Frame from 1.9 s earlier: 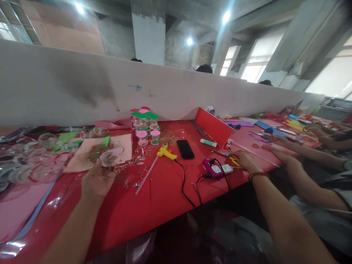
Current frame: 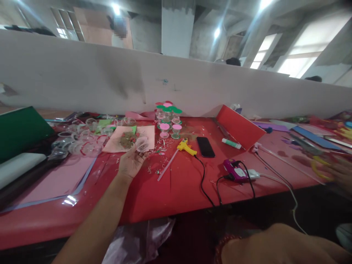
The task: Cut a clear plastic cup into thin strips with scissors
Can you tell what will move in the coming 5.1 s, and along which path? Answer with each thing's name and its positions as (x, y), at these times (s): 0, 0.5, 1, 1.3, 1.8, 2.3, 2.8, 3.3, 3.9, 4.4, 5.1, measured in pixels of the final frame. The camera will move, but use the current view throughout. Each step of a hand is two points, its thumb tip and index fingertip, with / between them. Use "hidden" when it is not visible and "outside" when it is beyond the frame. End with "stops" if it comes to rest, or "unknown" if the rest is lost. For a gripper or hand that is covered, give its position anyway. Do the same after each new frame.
clear plastic cup: (142, 144) (150, 148) (156, 148) (156, 151) (155, 153) (145, 148) (143, 147) (143, 146) (148, 151) (151, 152) (153, 154)
light purple cloth: (140, 241) (140, 241) (140, 241) (140, 241) (140, 241) (140, 241) (140, 246) (157, 241) stops
left hand: (137, 145)/(140, 140) (146, 149)/(144, 141) (155, 151)/(151, 145) (158, 156)/(156, 148) (159, 157)/(157, 149) (145, 147)/(144, 143) (141, 146)/(141, 142) (139, 146)/(141, 141) (144, 150)/(146, 144) (149, 155)/(149, 146) (152, 156)/(153, 148)

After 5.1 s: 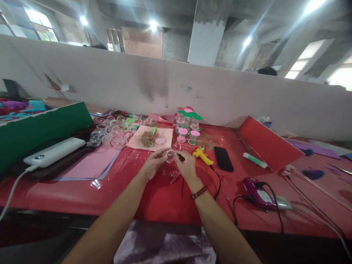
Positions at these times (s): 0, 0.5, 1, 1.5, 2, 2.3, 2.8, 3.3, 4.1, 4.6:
right hand: (176, 155)/(172, 153) (177, 157)/(174, 160) (176, 157)/(173, 160) (177, 157)/(175, 161) (176, 155)/(173, 154) (176, 155)/(172, 155) (176, 158)/(172, 158) (176, 158)/(172, 158) (176, 154)/(173, 153) (175, 154)/(175, 155)

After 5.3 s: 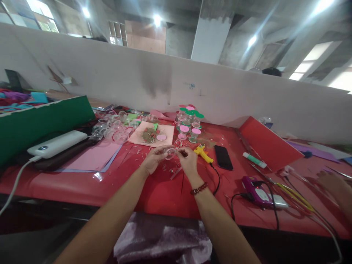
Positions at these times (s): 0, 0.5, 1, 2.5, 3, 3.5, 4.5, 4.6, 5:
clear plastic cup: (169, 153) (169, 153) (169, 151) (161, 143) (160, 144) (159, 146) (156, 146) stops
scissors with red and yellow handles: (283, 188) (283, 188) (283, 188) hidden (182, 141) (177, 149) (175, 154) stops
left hand: (169, 154)/(173, 147) (169, 155)/(172, 147) (167, 151)/(169, 145) (158, 144)/(160, 140) (159, 144)/(159, 140) (157, 143)/(158, 137) (155, 147)/(153, 138) stops

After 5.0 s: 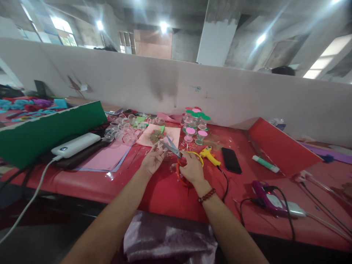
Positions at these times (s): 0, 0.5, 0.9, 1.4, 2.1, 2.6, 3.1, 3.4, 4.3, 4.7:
left hand: (162, 150)/(159, 139) (163, 151)/(158, 139) (163, 150)/(158, 139) (160, 148)/(158, 138) (159, 148)/(157, 138) (159, 147)/(157, 138) (157, 147)/(154, 139) (157, 147)/(155, 139) (155, 146)/(154, 138) (152, 145)/(155, 142)

